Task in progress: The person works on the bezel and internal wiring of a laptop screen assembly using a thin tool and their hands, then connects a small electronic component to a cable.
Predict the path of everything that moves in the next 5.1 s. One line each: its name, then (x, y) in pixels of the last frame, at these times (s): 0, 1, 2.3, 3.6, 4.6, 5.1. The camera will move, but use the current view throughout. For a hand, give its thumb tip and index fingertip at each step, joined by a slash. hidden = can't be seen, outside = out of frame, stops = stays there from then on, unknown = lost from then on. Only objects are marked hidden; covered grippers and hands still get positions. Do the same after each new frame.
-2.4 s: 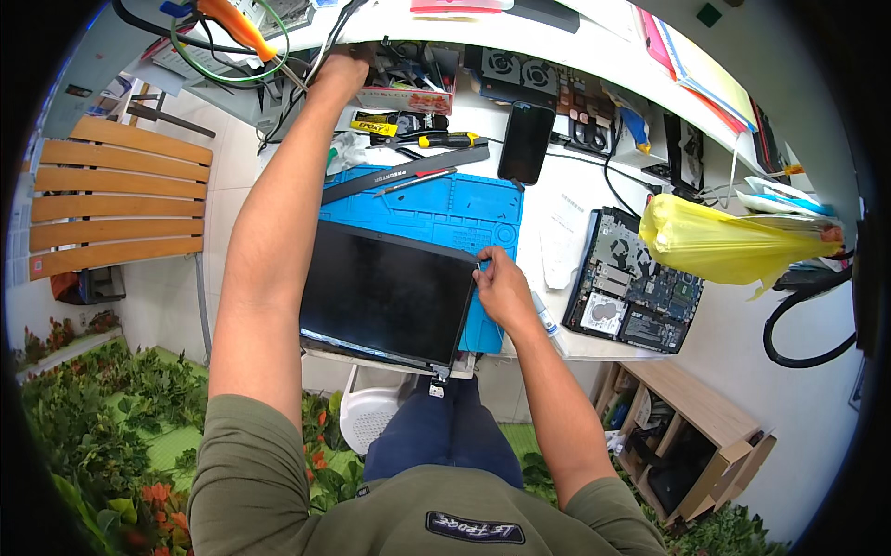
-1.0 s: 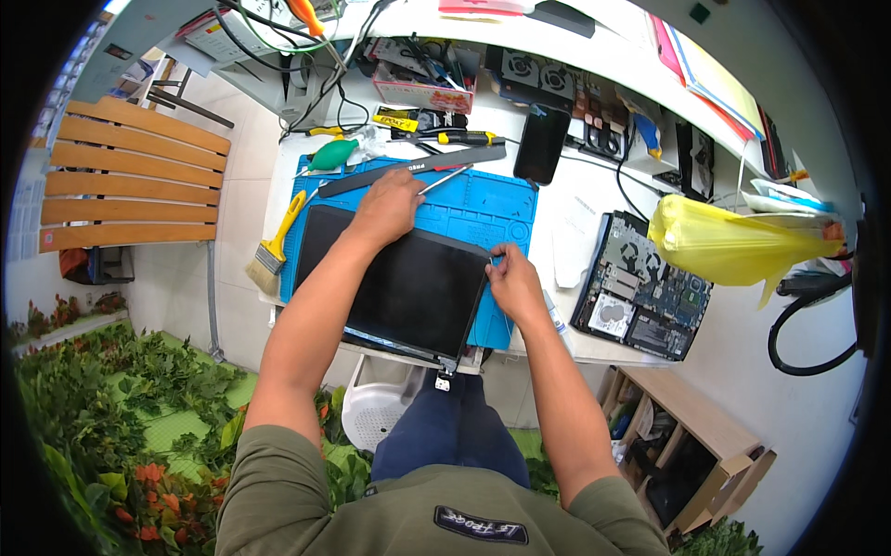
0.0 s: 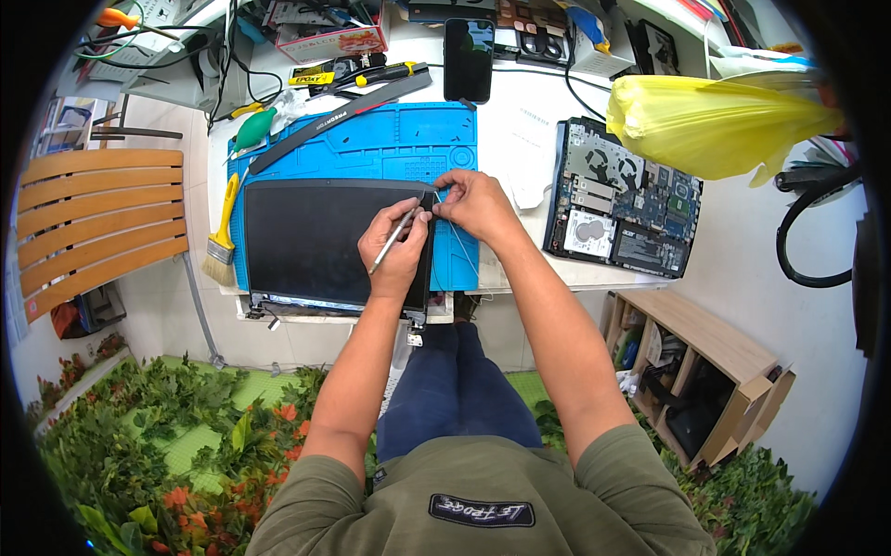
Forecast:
thin silver precision knife: (394, 236) (426, 245) (423, 244) (423, 250) stops
left hand: (424, 213)/(415, 207) (438, 222)/(432, 217) (437, 219)/(429, 216) (436, 223)/(429, 222) stops

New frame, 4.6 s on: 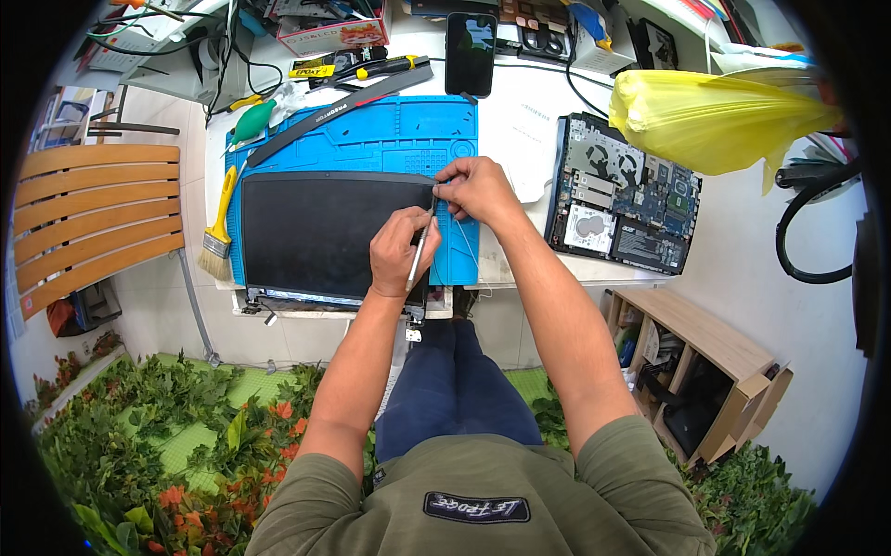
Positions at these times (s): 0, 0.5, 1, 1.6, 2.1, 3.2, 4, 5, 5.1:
thin white wire strip: (465, 238) (465, 238) (464, 238) (465, 236) (466, 238) hidden (466, 237) (442, 197) (445, 200)

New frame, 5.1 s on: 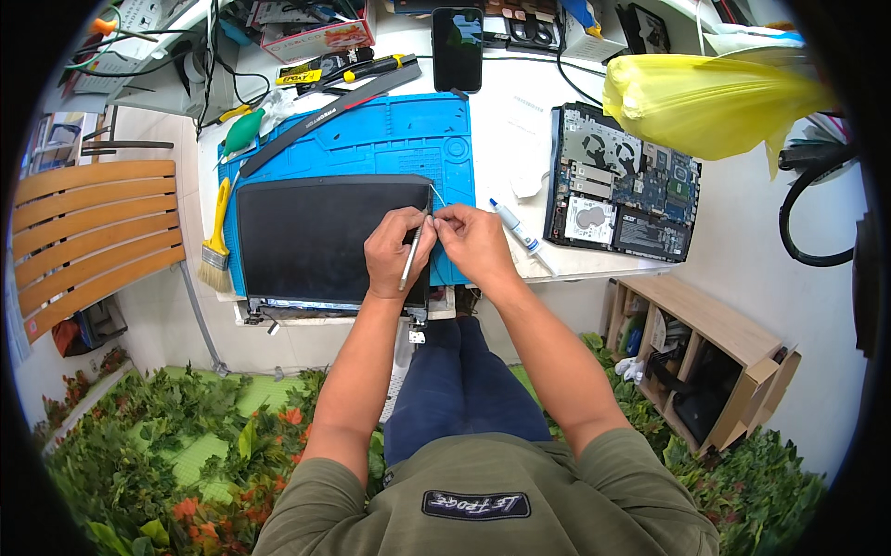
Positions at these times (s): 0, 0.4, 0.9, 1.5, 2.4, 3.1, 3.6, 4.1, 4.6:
right hand: (437, 221)/(438, 216) (427, 204)/(433, 215) (427, 204)/(433, 215) (427, 204)/(433, 215) (426, 204)/(433, 215) (427, 204)/(434, 215) stops

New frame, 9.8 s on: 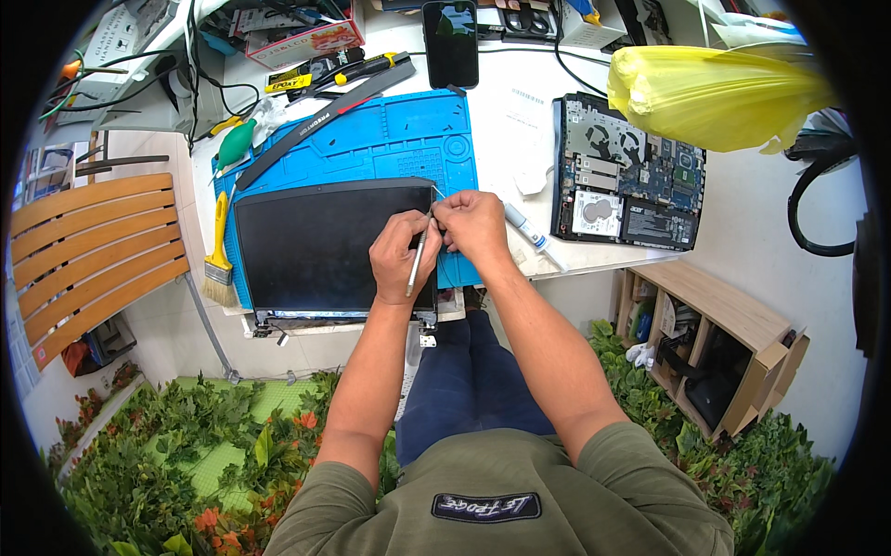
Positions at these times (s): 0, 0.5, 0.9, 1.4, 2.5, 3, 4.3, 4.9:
thin silver precision knife: (419, 252) (422, 253) (422, 252) (415, 257) (374, 132) stops
thin white wire strip: (440, 195) (441, 195) (442, 194) (441, 195) (443, 204) (440, 210) (430, 206) (423, 202)
left hand: (432, 224)/(425, 222) (435, 224)/(427, 224) (435, 223)/(427, 224) (431, 224)/(422, 226) (358, 147)/(365, 125) (417, 198)/(413, 180) (422, 196)/(413, 193) (413, 198)/(404, 197)
right hand: (437, 206)/(438, 213) (438, 206)/(439, 214) (437, 204)/(439, 214) (435, 205)/(437, 214) (445, 213)/(447, 198) (441, 226)/(442, 206) (434, 238)/(432, 215) (426, 238)/(425, 221)

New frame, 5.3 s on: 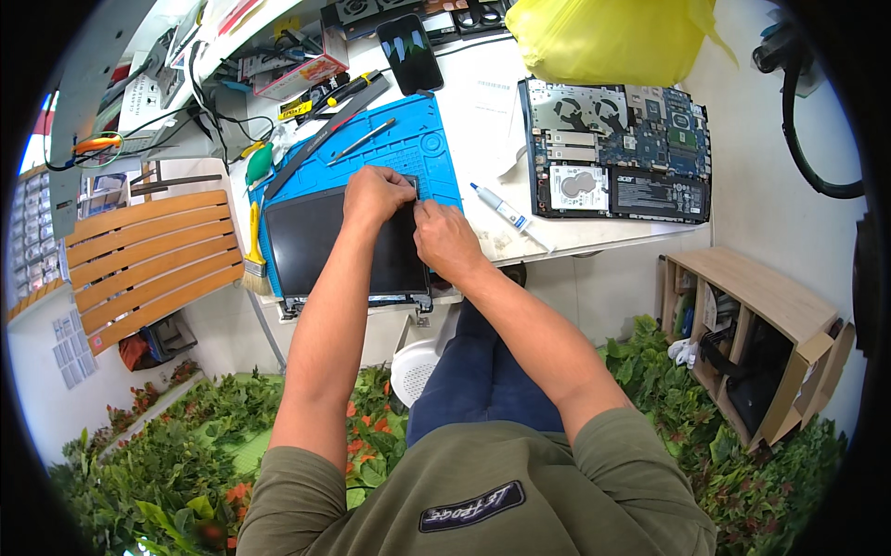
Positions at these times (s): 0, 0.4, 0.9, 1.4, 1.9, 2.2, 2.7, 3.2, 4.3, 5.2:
thin white wire strip: (418, 197) (417, 198) (415, 197) hidden hidden hidden hidden (423, 211) (427, 254) (425, 256)
left hand: (410, 194)/(403, 193) (407, 193)/(401, 193) (408, 193)/(400, 193) (407, 191)/(400, 194) (409, 191)/(400, 190) (409, 186)/(398, 186) (410, 183)/(401, 187) (420, 216)/(419, 202) (427, 229)/(418, 214) (426, 226)/(418, 223)
right hand: (424, 226)/(419, 214) (423, 227)/(417, 218) (422, 225)/(416, 219) (417, 224)/(415, 217) (415, 224)/(415, 216) (414, 226)/(414, 219) (420, 228)/(416, 207) (428, 242)/(430, 216) (422, 294)/(431, 262) (449, 239)/(456, 234)

